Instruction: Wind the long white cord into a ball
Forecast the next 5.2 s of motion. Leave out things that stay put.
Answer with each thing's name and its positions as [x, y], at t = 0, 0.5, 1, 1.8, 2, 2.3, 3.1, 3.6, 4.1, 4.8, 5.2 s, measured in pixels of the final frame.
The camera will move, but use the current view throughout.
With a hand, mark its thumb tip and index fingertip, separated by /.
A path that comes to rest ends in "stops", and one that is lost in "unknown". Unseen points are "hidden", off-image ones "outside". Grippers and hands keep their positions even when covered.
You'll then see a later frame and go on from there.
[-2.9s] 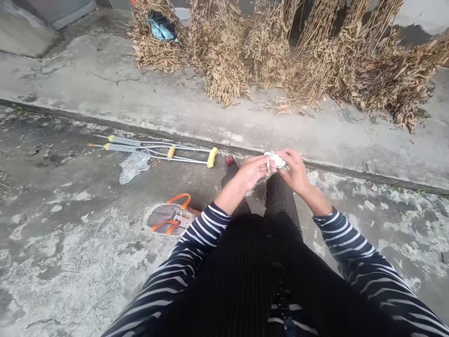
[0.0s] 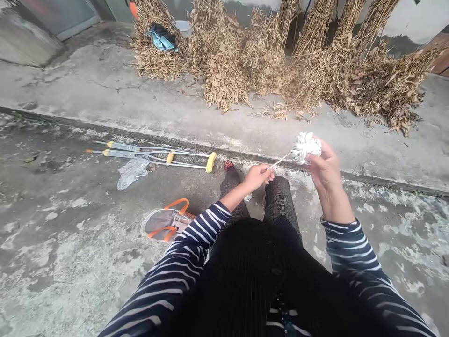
white cord wound into a ball: [307, 148] [301, 147] [304, 150] [294, 149] [280, 164] [274, 175] [282, 176] [285, 174] [297, 147] [295, 137] [304, 131]
left hand: [276, 170]/[274, 176] [278, 169]/[279, 159] [286, 160]/[287, 154] [278, 179]/[275, 187] [272, 155]/[271, 159] [266, 130]/[269, 130] [276, 168]/[280, 166] [267, 163]/[268, 165] [273, 187]/[273, 191] [290, 148]/[288, 152] [281, 156]/[281, 160]
right hand: [302, 157]/[307, 139] [298, 153]/[302, 135] [302, 156]/[302, 137] [290, 156]/[293, 141] [284, 169]/[277, 156] [279, 184]/[275, 160] [287, 180]/[282, 165] [291, 180]/[282, 166] [297, 154]/[298, 143] [291, 145]/[305, 131] [296, 139]/[305, 121]

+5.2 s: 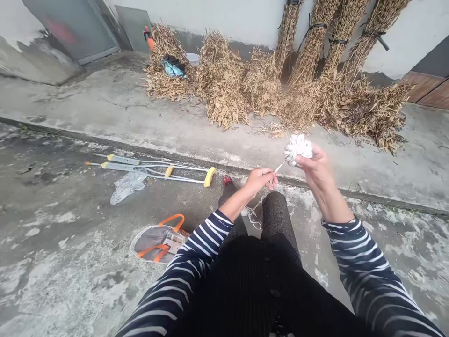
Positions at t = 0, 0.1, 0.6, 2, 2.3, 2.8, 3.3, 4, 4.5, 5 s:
white cord wound into a ball: [298, 150] [301, 144] [271, 179] [291, 174] [297, 161] [274, 197] [287, 183] [388, 118] [350, 114] [303, 135]
left hand: [278, 173]/[277, 176] [275, 176]/[275, 180] [263, 159]/[266, 161] [270, 186]/[268, 190] [272, 197]/[269, 202] [270, 175]/[265, 181] [276, 180]/[281, 174] [264, 174]/[263, 176] [263, 168]/[266, 168] [274, 158]/[277, 143]
right hand: [290, 157]/[298, 142] [291, 153]/[302, 139] [275, 183]/[267, 173] [292, 179]/[294, 166] [293, 167]/[299, 157] [280, 202]/[273, 184] [292, 187]/[283, 172] [380, 136]/[399, 114] unknown

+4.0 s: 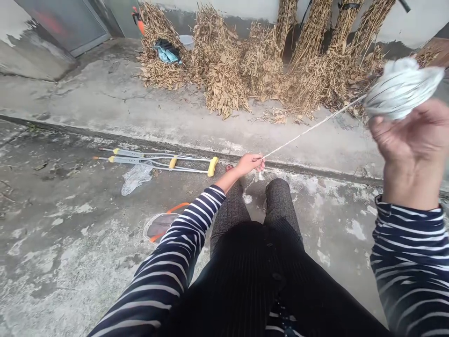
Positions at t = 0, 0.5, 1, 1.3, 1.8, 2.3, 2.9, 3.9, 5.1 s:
white cord wound into a ball: [401, 90] [358, 91] [305, 117] [291, 135] [322, 129] [353, 102] [294, 162] [299, 157] outside
left hand: [265, 160]/[264, 163] [265, 155]/[268, 155] [275, 143]/[278, 128] [285, 141]/[285, 141] [261, 172]/[261, 173] [242, 139]/[242, 138] [280, 163]/[281, 163] [288, 161]/[289, 152] [231, 87]/[236, 87]

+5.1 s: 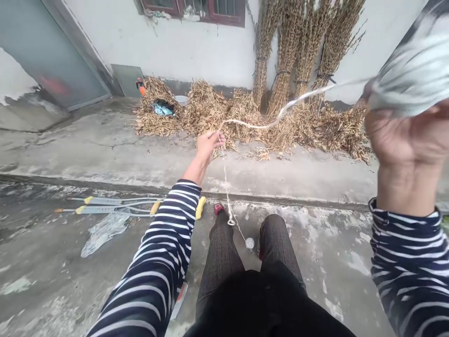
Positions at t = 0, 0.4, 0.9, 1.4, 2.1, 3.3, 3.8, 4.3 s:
white cord wound into a ball: [414, 75] [294, 179] [298, 193] [293, 200] [294, 196] [281, 177] [263, 217] [273, 225]
left hand: [220, 138]/[224, 138] [262, 185]/[264, 175] [282, 195]/[281, 199] [274, 196]/[271, 203] [266, 202]/[264, 207] [256, 214]/[254, 219] [252, 191]/[251, 195] [265, 207]/[269, 201]
right hand: [401, 104]/[441, 51] [301, 184]/[296, 167] [303, 196]/[295, 179] [298, 204]/[289, 188] [299, 200]/[295, 183] [281, 184]/[282, 170] [273, 216]/[260, 211] [279, 226]/[270, 216]

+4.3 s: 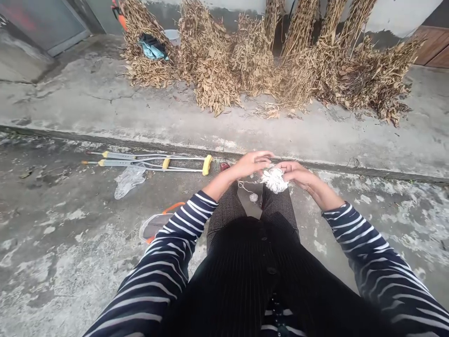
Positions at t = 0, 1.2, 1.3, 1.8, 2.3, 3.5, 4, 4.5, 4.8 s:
white cord wound into a ball: [275, 180] [277, 154] [278, 153] [279, 147] [279, 146] [269, 168] [269, 169] [280, 156] [282, 151]
left hand: [269, 163]/[273, 157] [263, 172]/[259, 177] [263, 172]/[260, 177] [271, 164]/[273, 150] [280, 161]/[277, 164] [247, 132]/[246, 142] [258, 162]/[260, 160] [264, 173]/[262, 177] [259, 184]/[255, 190]
right hand: [281, 181]/[273, 172] [282, 163]/[276, 148] [282, 162]/[277, 149] [275, 153]/[280, 139] [275, 154]/[283, 136] [273, 173]/[266, 164] [271, 175]/[270, 153] [282, 161]/[281, 149] [279, 160]/[282, 143]

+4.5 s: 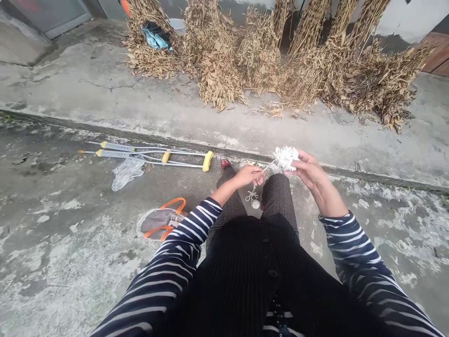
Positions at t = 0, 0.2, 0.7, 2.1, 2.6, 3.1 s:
white cord wound into a ball: [286, 158] [288, 153] [273, 173] [358, 96] [360, 115] outside
left hand: [267, 174]/[264, 178] [262, 185]/[258, 191] unknown
right hand: [288, 164]/[287, 150] [285, 161]/[288, 145] [278, 180]/[272, 164] unknown

